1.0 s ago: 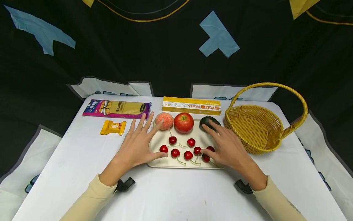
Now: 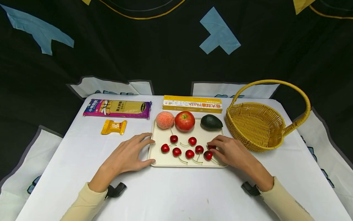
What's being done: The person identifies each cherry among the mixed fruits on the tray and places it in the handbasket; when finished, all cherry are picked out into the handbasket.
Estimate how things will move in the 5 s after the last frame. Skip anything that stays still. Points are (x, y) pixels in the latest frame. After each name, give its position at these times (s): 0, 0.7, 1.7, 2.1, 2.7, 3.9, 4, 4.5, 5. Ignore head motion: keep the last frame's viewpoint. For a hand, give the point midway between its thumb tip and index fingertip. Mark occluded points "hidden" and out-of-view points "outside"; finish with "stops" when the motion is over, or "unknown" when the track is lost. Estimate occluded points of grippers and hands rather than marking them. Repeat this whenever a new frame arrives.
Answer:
dark red cherry: (212, 147) (219, 134) (240, 120) (243, 119) (246, 119) (244, 115) stops
right hand: (206, 147) (213, 135) (234, 122) (238, 120) (240, 119) (240, 115) (240, 115) (236, 116) (229, 122)

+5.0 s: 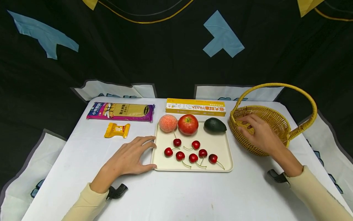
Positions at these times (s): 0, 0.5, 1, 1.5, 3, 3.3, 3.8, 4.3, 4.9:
dark red cherry: (213, 158) (213, 158) (213, 158) (212, 158) (231, 140) (238, 131) (253, 122) (256, 122) (258, 120)
right hand: (233, 125) (223, 135) (214, 147) (208, 156) (224, 142) (231, 133) (247, 124) (249, 122) (249, 120)

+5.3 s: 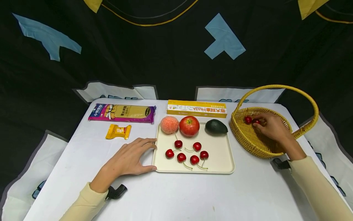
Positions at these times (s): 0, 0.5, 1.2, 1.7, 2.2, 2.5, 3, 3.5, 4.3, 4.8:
right hand: (248, 122) (247, 120) (247, 119) (240, 119) (233, 122) (227, 127) (215, 141) (206, 150) (201, 157) (201, 156)

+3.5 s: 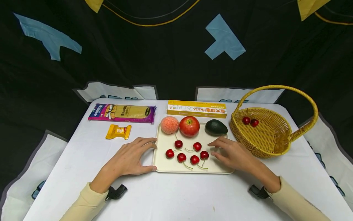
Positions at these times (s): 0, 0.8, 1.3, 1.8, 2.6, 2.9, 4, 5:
red cherry: (204, 155) (205, 156) (205, 156) (210, 150) (222, 140) (227, 137) (247, 125) (250, 123)
right hand: (206, 150) (201, 157) (201, 156) (206, 152) (219, 141) (224, 138) (243, 126) (245, 124)

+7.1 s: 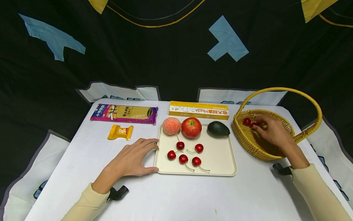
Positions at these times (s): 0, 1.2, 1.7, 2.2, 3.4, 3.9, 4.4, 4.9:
bright red cherry: (199, 148) (199, 148) (199, 148) (199, 148) (199, 148) (200, 149) (209, 143) (224, 135)
right hand: (248, 124) (228, 128) (215, 135) (203, 141) (194, 150) (196, 150) (205, 145) (220, 137)

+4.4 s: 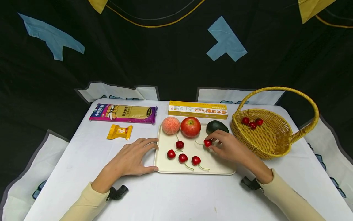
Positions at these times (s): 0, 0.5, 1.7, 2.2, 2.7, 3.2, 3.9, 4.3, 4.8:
bright red cherry: (208, 142) (223, 134) (248, 126) (253, 124) (251, 125) (251, 127) (251, 127) (251, 127) hidden
right hand: (204, 144) (219, 136) (243, 127) (248, 125) (247, 126) (246, 128) (246, 126) (241, 125) (230, 131)

